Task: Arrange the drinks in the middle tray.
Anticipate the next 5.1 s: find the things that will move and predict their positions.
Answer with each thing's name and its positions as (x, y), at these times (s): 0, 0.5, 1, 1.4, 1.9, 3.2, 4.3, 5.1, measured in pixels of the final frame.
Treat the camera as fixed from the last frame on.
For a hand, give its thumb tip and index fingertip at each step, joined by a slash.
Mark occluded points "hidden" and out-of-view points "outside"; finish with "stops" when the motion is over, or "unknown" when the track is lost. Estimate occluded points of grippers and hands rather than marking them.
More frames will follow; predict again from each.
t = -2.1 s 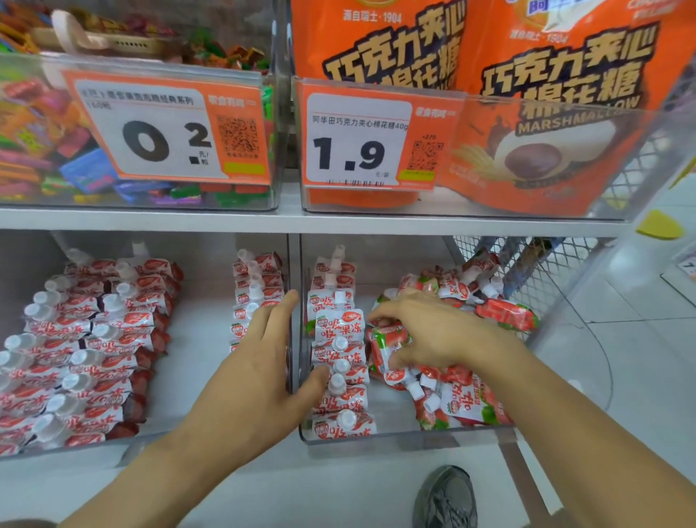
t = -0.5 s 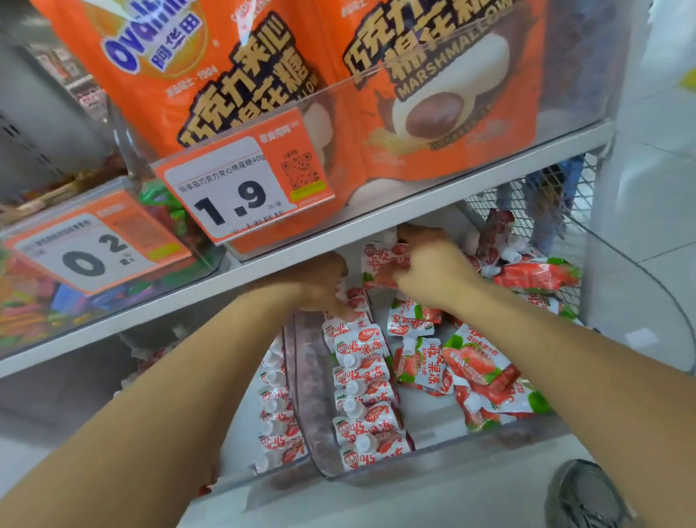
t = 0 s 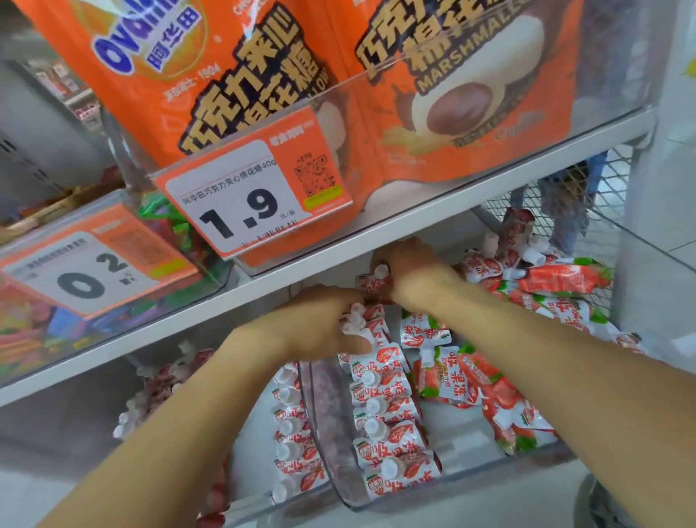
red and white jelly pouch: (376, 285) (348, 306) (354, 303) stops
red and white jelly pouch: hidden hidden (384, 319) (393, 304) (296, 362) (387, 361) (366, 373) (393, 361)
red and white jelly pouch: (440, 376) (440, 376) (440, 376) (440, 376) (440, 376) (440, 376) (448, 367) (451, 431)
left hand: (373, 343)/(367, 305) (327, 392)/(303, 336) (327, 389)/(295, 330) (330, 388)/(292, 330) (347, 367)/(312, 332) (421, 370)/(395, 331) (394, 382)/(375, 344) (430, 375)/(398, 329)
right hand: (385, 289)/(373, 275) (369, 292)/(352, 297) (358, 290)/(354, 276) (415, 327)/(401, 284) (398, 309)/(391, 336) (492, 220)/(531, 245) (450, 378)/(450, 343) (471, 442)/(461, 429)

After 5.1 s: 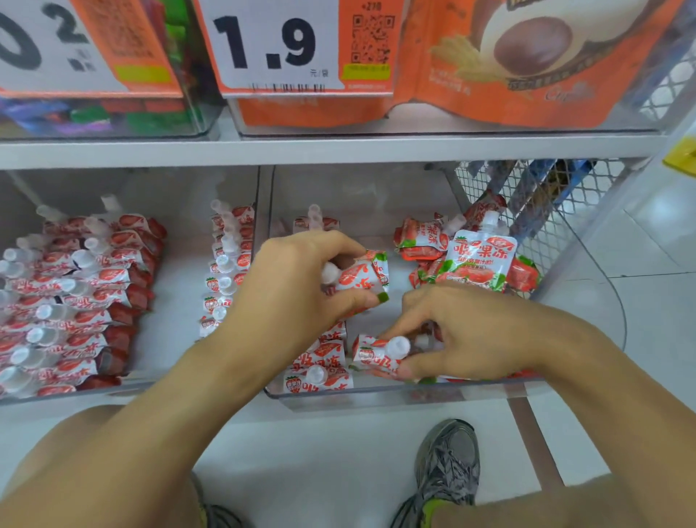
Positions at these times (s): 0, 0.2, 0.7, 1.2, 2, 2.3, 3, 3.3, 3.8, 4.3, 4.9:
red and white jelly pouch: (361, 277) (378, 290) (398, 310) (391, 353) (391, 352) (391, 352) (391, 352) (391, 352) (391, 352) (363, 339) (392, 348)
red and white jelly pouch: (378, 355) (385, 365) (395, 371) stops
red and white jelly pouch: hidden hidden (451, 348) (500, 329) (430, 349) (465, 329) (477, 335) (503, 310) (414, 281) (442, 305) (445, 304)
left hand: (384, 301)/(368, 254) (404, 315)/(387, 270) (426, 314)/(397, 310) (429, 382)/(410, 351) (426, 342)/(413, 326) (451, 322)/(441, 322) (443, 345)/(438, 319) (422, 307)/(420, 301) (399, 274)/(386, 270) (341, 329)/(385, 321) (406, 352)/(396, 343)
right hand: (392, 367)/(385, 356) (396, 368)/(379, 363) (425, 383)/(399, 364) (494, 348)/(466, 333) (435, 361)/(408, 332) (481, 345)/(499, 329) (512, 322)/(508, 316) (558, 306)/(553, 300) (415, 332)/(441, 224) (440, 341)/(442, 278) (446, 326)/(461, 276)

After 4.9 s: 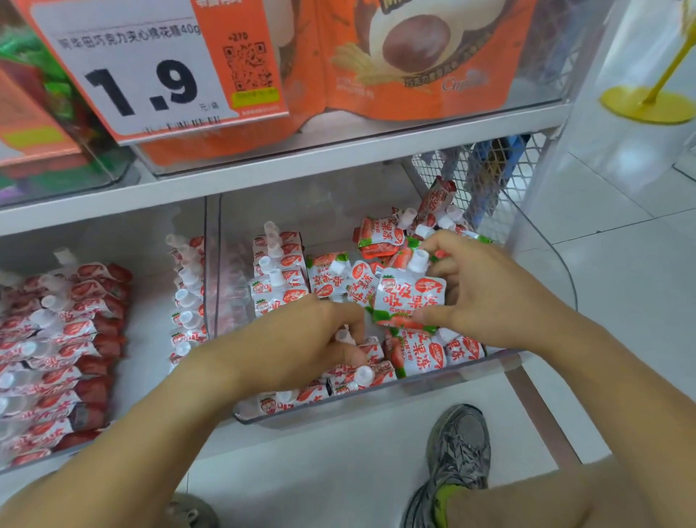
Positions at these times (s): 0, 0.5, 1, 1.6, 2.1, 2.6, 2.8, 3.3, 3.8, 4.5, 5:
red and white jelly pouch: (408, 297) (339, 320) (333, 314) (346, 338) (352, 335) stops
red and white jelly pouch: hidden hidden hidden (348, 279) (370, 287) (347, 266) (349, 298) (346, 313) stops
red and white jelly pouch: (328, 275) (328, 275) (328, 275) (328, 275) (328, 275) (328, 275) (328, 275) (325, 271) (334, 273) (334, 281) (340, 295)
left hand: (371, 353)/(361, 345) (366, 383)/(357, 336) (235, 342)/(228, 284) (243, 338)/(226, 281) (373, 353)/(354, 335) (362, 351)/(348, 326) (292, 312)/(278, 283) (243, 314)/(235, 262) (249, 307)/(239, 266) (259, 305)/(243, 266) (259, 305)/(243, 269)
right hand: (408, 319)/(414, 269) (338, 323)/(329, 309) (314, 331)/(313, 301) (327, 330)/(320, 334) (373, 269)/(357, 263) (349, 286)/(351, 252) (356, 309)/(333, 278) (327, 259)/(321, 259) (330, 289)/(312, 240) (327, 301)/(358, 290) (325, 269)/(343, 286)

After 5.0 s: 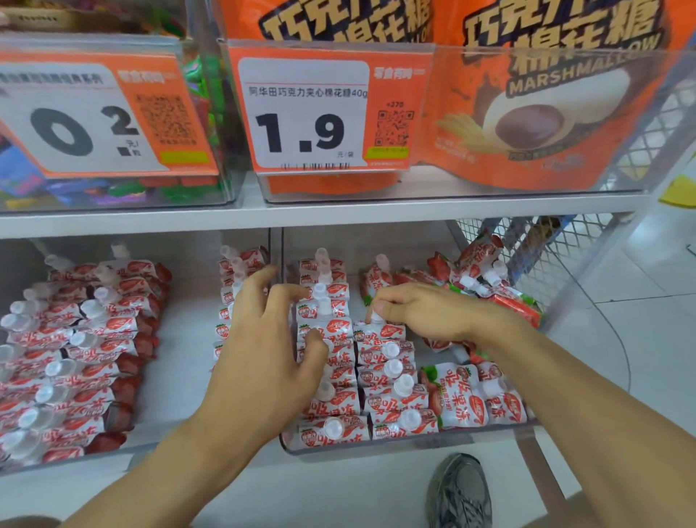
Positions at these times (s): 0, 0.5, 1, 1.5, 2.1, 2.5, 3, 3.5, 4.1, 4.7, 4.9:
red and white jelly pouch: (377, 281) (390, 281) (377, 292) (370, 298) (375, 313) stops
red and white jelly pouch: (459, 396) (459, 396) (459, 396) (459, 396) (459, 396) (459, 396) (474, 358) (423, 320) (408, 315) (400, 315) (406, 300)
red and white jelly pouch: (502, 402) (502, 402) (502, 402) (502, 402) (502, 402) (502, 402) (502, 402) (493, 395) (485, 347) (441, 343) (432, 354)
left hand: (317, 333)/(305, 295) (416, 330)/(400, 289) (414, 354)/(403, 304) (365, 352)/(352, 328) (349, 347)/(338, 330) (419, 330)/(408, 280) (487, 381)/(476, 318) (434, 338)/(404, 313) (413, 320)/(407, 311) (427, 364)/(405, 303) (432, 333)/(417, 283)
right hand: (374, 304)/(387, 323) (407, 281)/(378, 246) (365, 275)/(382, 277) (374, 307)/(365, 297) (355, 286)/(345, 299) (448, 333)/(450, 326) (483, 383)/(483, 346) (518, 407)/(529, 378) (506, 303)/(486, 288) (441, 330)/(410, 312) (449, 360)/(417, 300)

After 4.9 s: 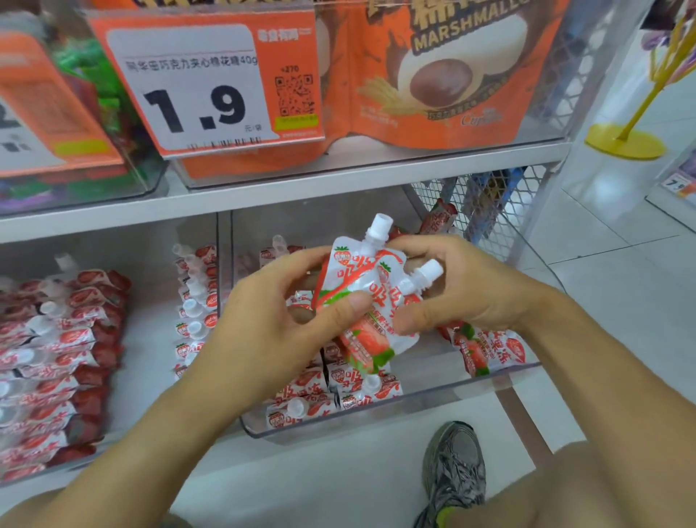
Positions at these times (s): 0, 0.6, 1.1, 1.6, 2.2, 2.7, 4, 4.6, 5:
red and white jelly pouch: (350, 272) (355, 214) (325, 260) (327, 260) (328, 263) (334, 272) (347, 263) (346, 272) (339, 267)
red and white jelly pouch: (378, 321) (373, 229) (333, 274) (334, 271) (333, 275) (341, 286) (348, 279) (348, 283) (342, 282)
red and white jelly pouch: hidden hidden hidden hidden hidden hidden (442, 291) (362, 232) (344, 247)
left hand: (371, 299)/(357, 253) (256, 317)/(233, 256) (263, 311)/(239, 256) (266, 309)/(237, 252) (270, 307)/(237, 248) (247, 307)/(246, 260) (364, 275)/(346, 263) (360, 289)/(349, 255) (269, 281)/(252, 238)
right hand: (397, 325)/(367, 273) (346, 244)/(367, 201) (305, 262)/(311, 249) (306, 248)/(332, 248) (309, 259)/(322, 248) (311, 267)/(325, 277) (440, 339)/(429, 273) (357, 253)/(360, 217) (363, 252)/(340, 232)

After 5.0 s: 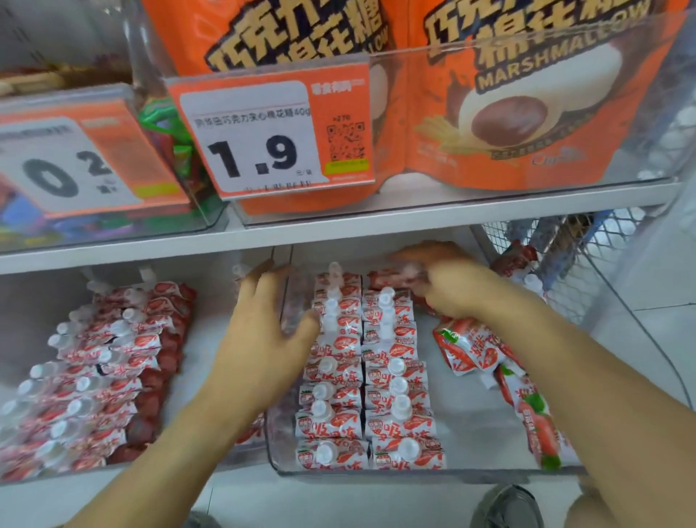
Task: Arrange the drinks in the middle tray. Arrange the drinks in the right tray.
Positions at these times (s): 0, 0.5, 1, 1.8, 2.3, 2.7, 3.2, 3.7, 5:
red and white jelly pouch: (468, 346) (468, 346) (465, 342) (531, 394) (417, 353) (374, 349) (391, 364) (407, 359) (547, 418)
red and white jelly pouch: hidden hidden hidden hidden (521, 337) (489, 286) (472, 335) stops
red and white jelly pouch: (546, 433) (546, 433) (546, 433) (546, 433) (546, 433) (546, 433) (501, 391) (546, 445) (568, 450)
left hand: (314, 311)/(301, 267) (312, 321)/(295, 282) (313, 324)/(291, 282) (577, 436)/(543, 348) (437, 372)/(428, 340) (384, 362)/(373, 325) (401, 375)/(387, 341) (420, 374)/(399, 330) (529, 461)/(585, 406)
right hand: (413, 285)/(390, 263) (391, 274)/(388, 280) (456, 345)/(458, 320) (541, 443)/(523, 359) (515, 414)/(515, 313) (462, 308)/(480, 284) (488, 432)/(519, 333) (520, 412)/(537, 424) (638, 410)/(605, 354)

